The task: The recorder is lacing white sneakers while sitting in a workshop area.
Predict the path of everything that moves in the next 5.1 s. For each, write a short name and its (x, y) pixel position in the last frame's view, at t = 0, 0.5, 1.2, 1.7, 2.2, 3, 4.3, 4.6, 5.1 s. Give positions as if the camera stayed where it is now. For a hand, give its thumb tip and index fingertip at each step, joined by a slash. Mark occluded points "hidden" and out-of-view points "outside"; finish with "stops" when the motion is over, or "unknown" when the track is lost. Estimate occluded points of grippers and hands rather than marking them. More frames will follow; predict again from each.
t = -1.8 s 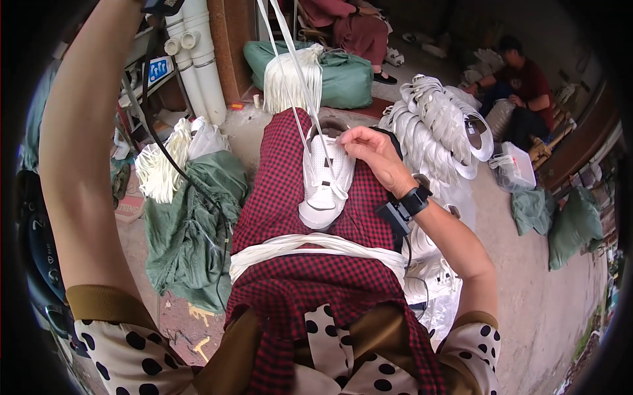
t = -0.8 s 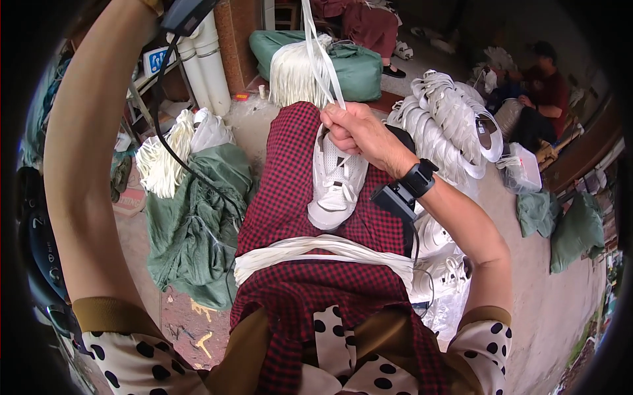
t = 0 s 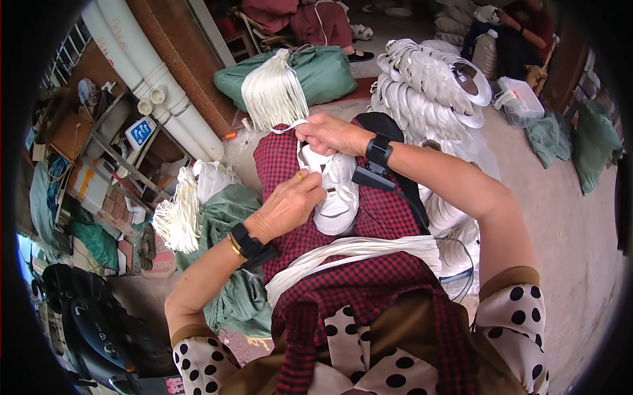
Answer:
white sneaker: (333, 190) (333, 189) (333, 188) (331, 177) (332, 178) (333, 181) (323, 187) stops
flat white shoelace: (309, 148) (309, 149) (308, 158) (323, 138) (352, 151) (333, 136) (313, 116) (323, 183) (323, 181)
left hand: (314, 201)/(318, 197) (315, 195)/(318, 190) (323, 219)/(322, 208) (315, 196)/(317, 188) (323, 192)/(319, 175) (330, 190)/(328, 188) (279, 195)/(289, 217) (157, 179)/(166, 177) (303, 196)/(301, 181)
right hand: (297, 132)/(303, 141) (296, 136)/(301, 148) (294, 137)/(301, 146) (287, 92)/(295, 102) (351, 102)/(362, 128) (326, 77)/(311, 102) (388, 2)/(369, 22) (462, 54)/(454, 61) (355, 179)/(350, 169)

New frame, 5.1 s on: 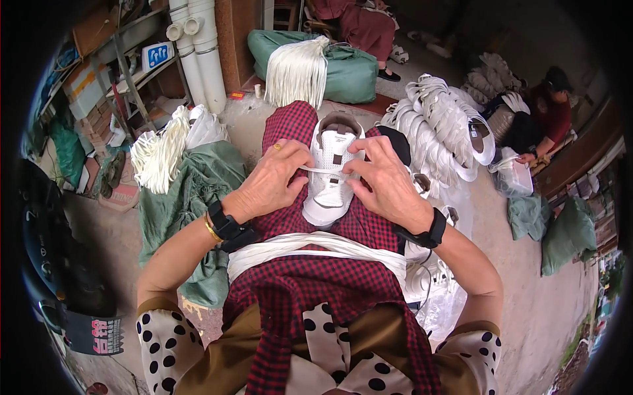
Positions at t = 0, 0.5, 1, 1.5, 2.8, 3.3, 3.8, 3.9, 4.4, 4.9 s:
flat white shoelace: (326, 172) (328, 173) (332, 173) (330, 174) (398, 171) (415, 175) (329, 178) (325, 176) (329, 180) (333, 181)
left hand: (300, 178)/(305, 164) (318, 176)/(312, 176) (301, 168)/(308, 159) (296, 171)/(305, 166) unknown
right hand: (357, 182)/(356, 170) (346, 185)/(345, 179) (361, 178)/(362, 162) (362, 174)/(368, 171) (517, 192)/(520, 193) (548, 196)/(549, 193) (374, 121)/(367, 120) (354, 126)/(349, 125) (357, 172)/(358, 175) (363, 179)/(362, 177)

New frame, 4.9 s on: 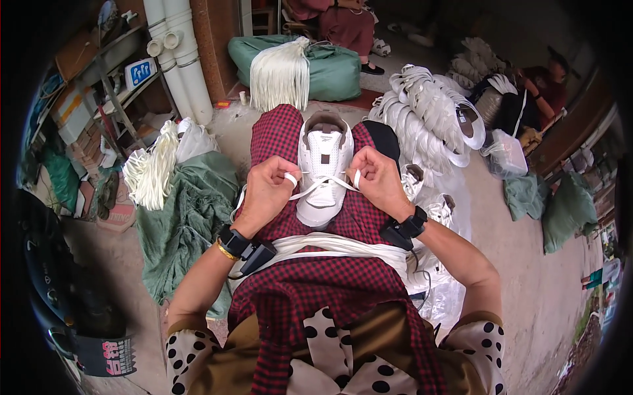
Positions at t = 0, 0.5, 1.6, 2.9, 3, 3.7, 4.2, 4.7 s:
white sneaker: (323, 169) (323, 169) (323, 170) (319, 174) (320, 173) (327, 176) (314, 183) (317, 181)
flat white shoelace: (324, 180) (324, 179) (322, 179) (317, 182) (318, 181) (322, 179) (303, 173) (291, 163)
left hand: (296, 174)/(295, 173) (293, 177)/(296, 173) (302, 174)/(301, 172) (300, 164)/(292, 163) (299, 165)/(294, 163) (320, 129)/(319, 133) (300, 146)/(292, 155) (229, 117)/(227, 119)
right hand: (354, 175)/(353, 172) (352, 176)/(353, 173) (347, 175)/(337, 165) (337, 169)/(343, 167) (338, 172)/(344, 170) (331, 126)/(323, 140) (300, 137)/(290, 134) (303, 142)/(297, 151)

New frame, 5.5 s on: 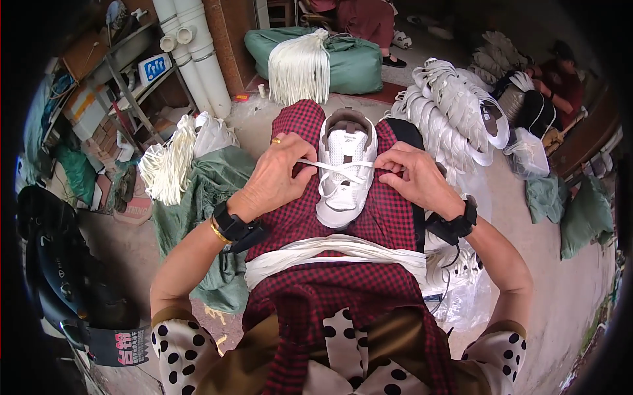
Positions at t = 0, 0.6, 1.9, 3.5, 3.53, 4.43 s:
flat white shoelace: (341, 169) (338, 169) (362, 157) (345, 175) (346, 177) (348, 168)
left hand: (306, 166)/(305, 155) (313, 159)/(303, 160) (327, 183)/(325, 166) (100, 156)/(101, 147) (90, 158)/(91, 149) (320, 156)/(324, 151)
right hand: (387, 178)/(383, 166) (359, 180)/(375, 176) (429, 121)/(438, 138) (544, 156)/(543, 152) (552, 156)/(551, 153) (371, 166)/(370, 165)

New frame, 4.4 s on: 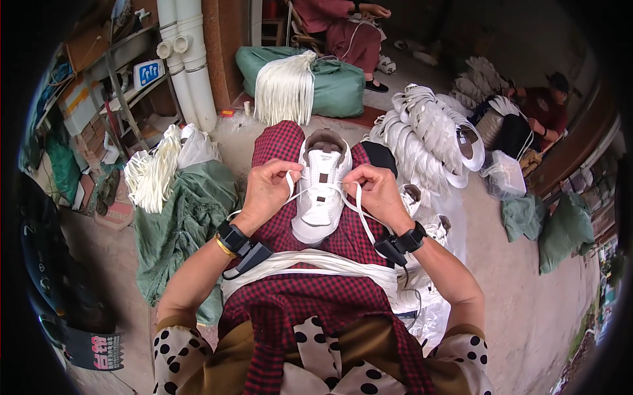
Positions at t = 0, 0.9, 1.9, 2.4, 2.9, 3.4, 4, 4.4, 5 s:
white sneaker: (321, 188) (321, 188) (317, 193) (320, 201) (322, 189) stops
flat white shoelace: (322, 187) (321, 187) (301, 189) (355, 206) (323, 188) (326, 194) (329, 199) (331, 199) (325, 195)
left hand: (298, 173)/(302, 169) (299, 176)/(298, 176) (297, 181)/(301, 169) (357, 166)/(360, 159) (295, 166)/(290, 168) (306, 176)/(304, 173) (317, 181)/(315, 182) (312, 184)/(314, 177) (319, 184)/(335, 136)
right hand: (344, 185)/(344, 184) (338, 186)/(340, 183) (313, 175)/(318, 168) (393, 158)/(405, 154) (335, 158)/(334, 146) (317, 159)/(318, 151) (316, 158)/(318, 150) (315, 159)/(317, 151) (344, 161)/(343, 148)

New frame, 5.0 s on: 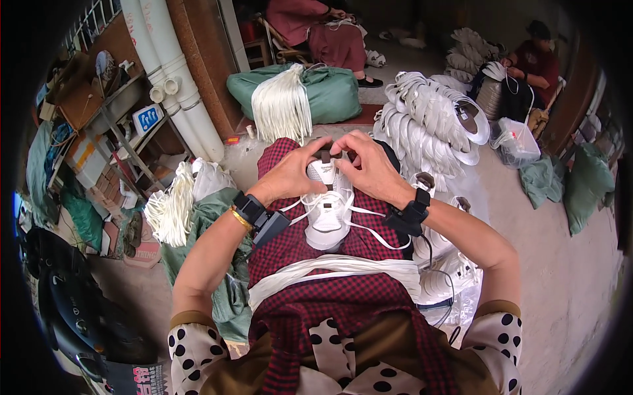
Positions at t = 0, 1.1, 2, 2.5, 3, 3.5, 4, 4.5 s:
flat white shoelace: (331, 200) (343, 196) (345, 198) (320, 185) (302, 198) (330, 190) (331, 193) (329, 186)
left hand: (324, 192)/(330, 142) (322, 180)/(321, 167) (331, 194)/(335, 188) (258, 177)/(259, 174) (266, 176)/(264, 172) (324, 174)/(326, 151) (324, 181)/(329, 168) (324, 180)/(329, 167)
right hand: (341, 164)/(338, 152) (388, 154)/(398, 144) (351, 187)/(351, 178) (349, 193)/(340, 171) (286, 176)/(287, 179) (349, 169)/(347, 173) (338, 186)/(341, 184) (339, 186)/(344, 185)

